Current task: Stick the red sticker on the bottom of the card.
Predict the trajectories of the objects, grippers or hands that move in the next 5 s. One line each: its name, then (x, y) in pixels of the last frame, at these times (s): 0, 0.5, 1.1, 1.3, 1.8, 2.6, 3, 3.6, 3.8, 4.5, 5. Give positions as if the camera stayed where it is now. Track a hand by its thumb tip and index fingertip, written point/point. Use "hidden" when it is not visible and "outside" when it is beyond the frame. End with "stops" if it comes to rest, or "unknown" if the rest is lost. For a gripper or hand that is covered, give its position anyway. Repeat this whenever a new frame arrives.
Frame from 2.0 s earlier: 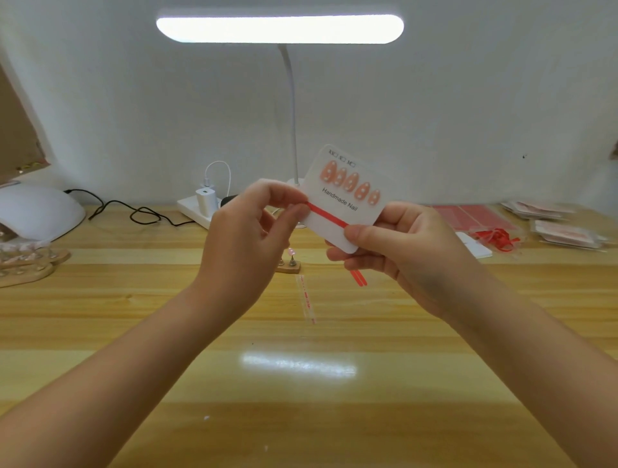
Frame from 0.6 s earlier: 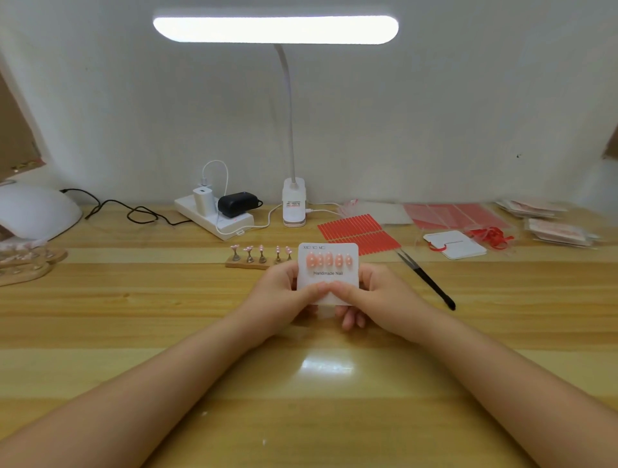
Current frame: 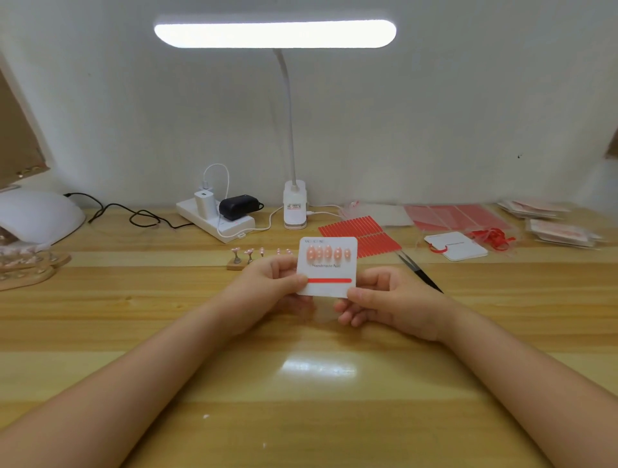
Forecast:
white nail display card: (327, 267) (337, 264) (339, 269) (338, 269) (340, 268) (325, 244) (328, 282) (324, 294) stops
red adhesive strip: (328, 281) (321, 278) (322, 282) (323, 283) (324, 280) (324, 258) (336, 288) (329, 300) stops
left hand: (309, 279)/(322, 265) (310, 250)/(312, 223) (310, 261)/(311, 256) (309, 263)/(309, 259) (309, 267)/(318, 251) (305, 259)/(301, 255) (307, 252)/(293, 218) (318, 291)/(335, 277) stops
right hand: (345, 295)/(328, 289) (324, 275)/(324, 282) (326, 276)/(321, 283) (325, 276)/(322, 283) (329, 275)/(323, 281) (340, 252)/(340, 258) (337, 275)/(335, 282) (330, 275)/(328, 293) (329, 279)/(326, 292) (330, 283)/(327, 291) (333, 284)/(327, 290)

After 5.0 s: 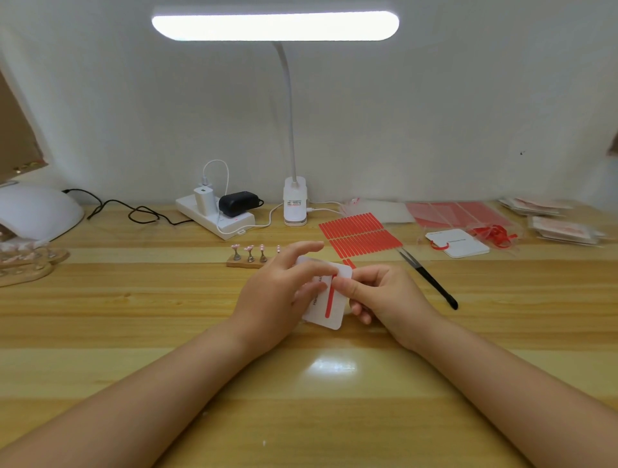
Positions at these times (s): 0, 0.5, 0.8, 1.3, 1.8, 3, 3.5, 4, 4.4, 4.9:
white nail display card: (324, 292) (325, 290) (324, 292) (329, 246) (335, 232) (332, 249) (332, 250) (343, 234) (349, 233) (352, 233)
red adhesive strip: (330, 297) (330, 293) (329, 297) (337, 258) (317, 249) (313, 263) (312, 263) (321, 240) (328, 246) (332, 247)
left hand: (320, 283)/(335, 271) (323, 278)/(339, 256) (328, 280)/(340, 272) (321, 258)/(316, 250) (306, 207)/(316, 180) (296, 225)/(319, 198) (307, 226)/(319, 197) (312, 208)/(316, 201) (313, 214)/(317, 212) (318, 219)/(321, 212)
right hand: (334, 281)/(327, 287) (334, 277)/(325, 285) (334, 279)/(328, 288) (349, 252)/(343, 258) (329, 245)/(320, 242) (308, 259)/(318, 238) (308, 259)/(316, 238) (319, 245)/(329, 220) (325, 250)/(333, 222) (328, 254)/(333, 223)

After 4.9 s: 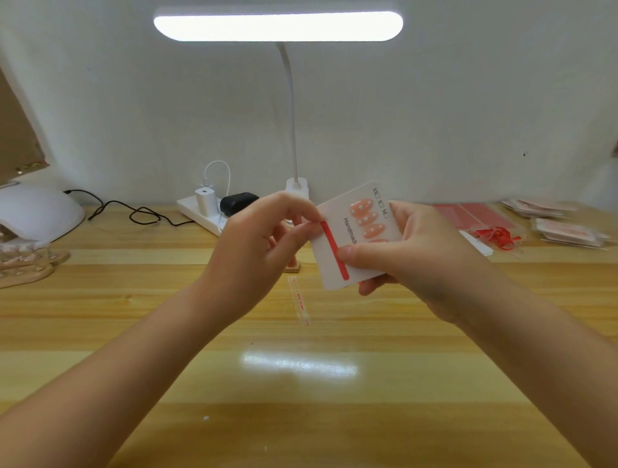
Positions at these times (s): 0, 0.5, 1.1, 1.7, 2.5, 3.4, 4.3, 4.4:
white nail display card: (356, 235) (356, 234) (350, 242) (369, 248) (342, 323) stops
red adhesive strip: (335, 250) (334, 247) (330, 259) (314, 223) (344, 277) (495, 234) hidden hidden
left hand: (321, 221)/(324, 215) (318, 224)/(319, 196) (318, 221)/(309, 220) (295, 206)/(291, 212) (334, 272)/(322, 270) (304, 254)/(310, 254) (304, 263)/(308, 260) (300, 258)/(302, 251)
right hand: (331, 257)/(336, 225) (331, 252)/(336, 224) (326, 258)/(329, 231) (359, 257)/(368, 237) (349, 274)/(350, 266) (497, 227)/(501, 226) (398, 251)/(399, 254) (392, 256)/(392, 263)

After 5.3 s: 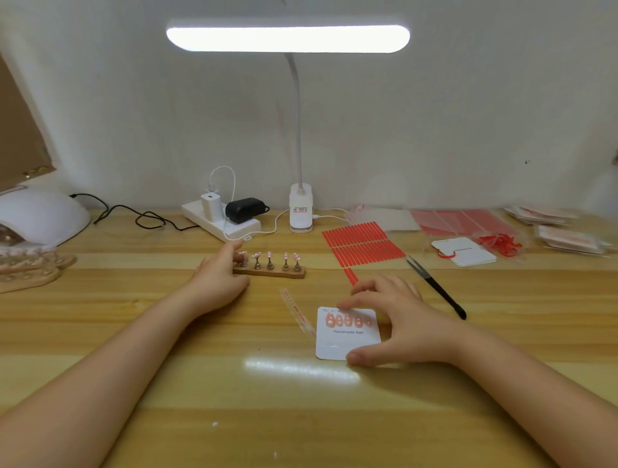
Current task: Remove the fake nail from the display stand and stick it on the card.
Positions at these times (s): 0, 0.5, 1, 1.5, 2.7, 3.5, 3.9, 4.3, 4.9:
wooden nail display stand: (269, 271) (324, 266) (341, 288) (303, 279) hidden hidden (308, 281) stops
small metal nail holder: (297, 266) (356, 256) (378, 277) (376, 272) (347, 288) (345, 292) (370, 267) (344, 253) (330, 270)
pink fake nail: (296, 257) (355, 245) (374, 269) (372, 265) (340, 288) (337, 288) (284, 250) (265, 242) (270, 244)
left hand: (246, 278)/(240, 237) (296, 267)/(288, 223) (315, 284)/(309, 242) (278, 273)/(271, 244) (343, 292)/(343, 283) (334, 280)/(346, 281) (277, 246)/(292, 243) (264, 243)/(265, 237) (272, 243)/(271, 238)
right hand: (348, 360)/(332, 303) (369, 266)/(370, 249) (368, 272)/(368, 272) (369, 269)/(370, 268) (347, 294)/(345, 289) (347, 295)/(345, 291) (361, 273)/(360, 276) (336, 256)/(338, 258) (317, 269)/(326, 261)

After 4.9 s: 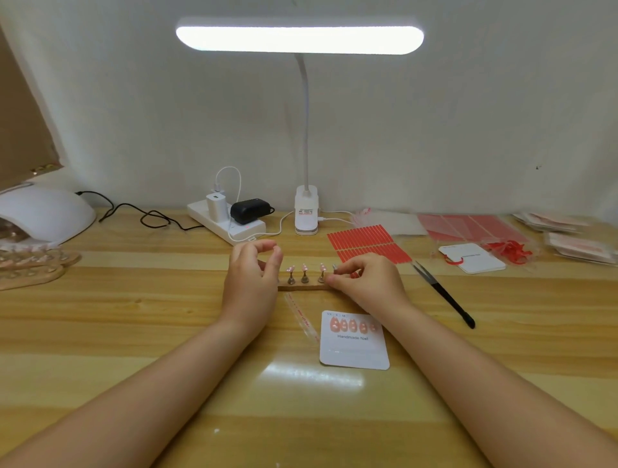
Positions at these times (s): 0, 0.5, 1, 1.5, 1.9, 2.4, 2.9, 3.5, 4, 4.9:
white nail display card: (353, 340) (353, 340) (352, 342) (345, 339) (346, 315) (369, 271) (387, 242) (390, 237) (390, 238) (381, 244)
pink fake nail: (275, 246) (280, 247) (307, 260) (315, 253) (322, 246) (332, 236) (347, 237) (360, 248) (360, 251) (354, 261)
left hand: (277, 246)/(276, 240) (281, 246)/(279, 241) (311, 257)/(304, 247) (339, 287)/(339, 274) (329, 272)/(330, 255) (323, 241)/(331, 225) (343, 239)/(345, 227) (353, 246)/(348, 238) (349, 250)/(351, 242) (357, 254)/(361, 260)
right hand: (322, 273)/(331, 265) (326, 290)/(336, 287) (358, 368)/(354, 311) (354, 368)/(345, 299) (327, 328)/(328, 292) (352, 269)/(352, 251) (375, 234)/(367, 223) (375, 228)/(372, 222) (376, 229)/(374, 224) (369, 238)/(363, 230)

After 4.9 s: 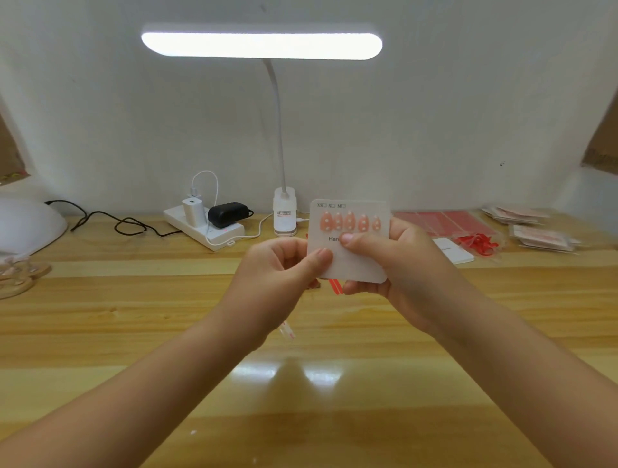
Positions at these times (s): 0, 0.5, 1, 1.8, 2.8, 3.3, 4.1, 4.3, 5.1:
white nail display card: (349, 240) (341, 269) (327, 278) (331, 278) (325, 315) stops
wooden nail display stand: (294, 282) (294, 282) (294, 282) (294, 282) (294, 282) (294, 282) (297, 267) (326, 291) (324, 291)
small metal nail holder: (312, 275) (312, 275) (312, 275) (312, 275) (312, 275) (312, 275) (326, 251) (361, 279) hidden
pink fake nail: (325, 258) (321, 283) (308, 290) (312, 288) (311, 325) stops
left hand: (327, 251)/(332, 257) (325, 280)/(329, 292) (311, 287)/(310, 298) (314, 284)/(317, 293) (319, 310)/(304, 279) (296, 282)/(289, 267) (278, 272)/(258, 224) (302, 292)/(288, 235) (299, 292)/(284, 237)
right hand: (338, 236)/(332, 228) (331, 266)/(326, 261) (333, 272)/(324, 288) (336, 280)/(327, 279) (330, 309)/(337, 278) (337, 298)/(330, 292) (340, 279)/(348, 258) (333, 273)/(345, 249) (333, 289)/(342, 287)

